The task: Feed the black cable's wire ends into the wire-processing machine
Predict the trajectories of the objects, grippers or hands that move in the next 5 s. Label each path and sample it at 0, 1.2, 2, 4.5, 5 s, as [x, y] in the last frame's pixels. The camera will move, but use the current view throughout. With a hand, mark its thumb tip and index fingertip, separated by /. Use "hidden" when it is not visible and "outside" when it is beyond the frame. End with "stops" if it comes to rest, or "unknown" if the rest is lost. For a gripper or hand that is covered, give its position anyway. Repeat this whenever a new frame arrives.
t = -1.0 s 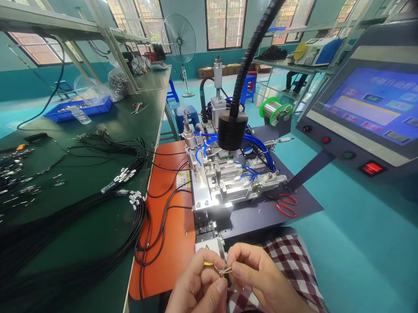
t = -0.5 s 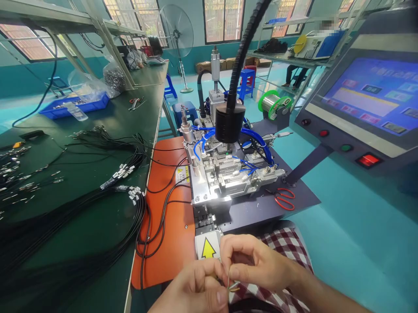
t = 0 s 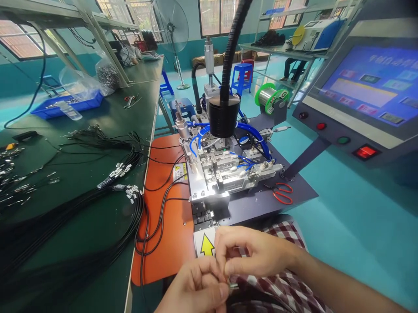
black cable with colored wire ends: [230, 284] [220, 260] [219, 262] [224, 268] [224, 269]
right hand: [225, 269]/[225, 272] [215, 266]/[223, 275] [221, 257]/[222, 260] [227, 267]/[228, 270] [223, 261]/[229, 270]

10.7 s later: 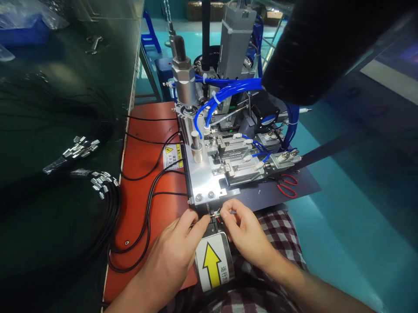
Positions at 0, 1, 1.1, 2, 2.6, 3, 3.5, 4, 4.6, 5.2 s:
black cable with colored wire ends: [215, 216] [215, 214] [215, 214] [215, 215] [228, 252] [233, 259] [233, 258] [231, 254] [217, 216] [218, 215]
left hand: [191, 232]/[211, 218] [190, 232]/[211, 218] [191, 232]/[211, 218] [193, 232]/[210, 219] [230, 254]/[227, 262] [233, 259]/[225, 265] [224, 267]/[232, 274] [232, 254]/[225, 262] [201, 228]/[217, 218] [197, 231]/[214, 216]
right hand: [223, 210]/[224, 219] [219, 211]/[221, 217] [219, 212]/[222, 218] [220, 212]/[222, 220] [236, 246]/[235, 255] [237, 255]/[238, 262] [237, 252]/[241, 267] [233, 248]/[239, 263] [220, 211]/[225, 222] [220, 210]/[225, 220]

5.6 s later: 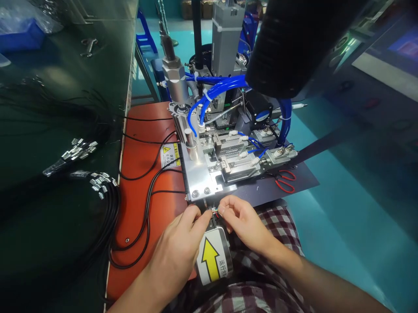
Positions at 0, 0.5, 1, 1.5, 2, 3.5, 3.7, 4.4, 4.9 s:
left hand: [193, 228]/[213, 211] [196, 227]/[214, 212] [195, 228]/[214, 213] [197, 226]/[212, 214] [199, 226]/[212, 215] [185, 222]/[198, 218] [183, 222]/[198, 218] [185, 227]/[201, 217] [191, 233]/[209, 213]
right hand: [218, 206]/[223, 214] [219, 208]/[220, 213] [219, 206]/[220, 213] [219, 204]/[219, 211] [217, 215]/[220, 224] [216, 203]/[220, 212] stops

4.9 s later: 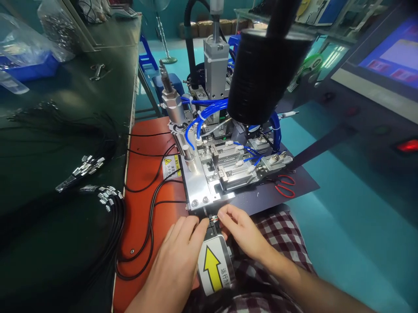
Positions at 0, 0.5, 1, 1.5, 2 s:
left hand: [194, 243]/[210, 222] [197, 239]/[214, 223] [193, 246]/[211, 227] [183, 261]/[182, 234] [175, 263]/[179, 233]
right hand: [217, 211]/[220, 223] [218, 209]/[221, 225] [216, 211]/[220, 223] [216, 214]/[220, 225] [232, 210]/[225, 221]

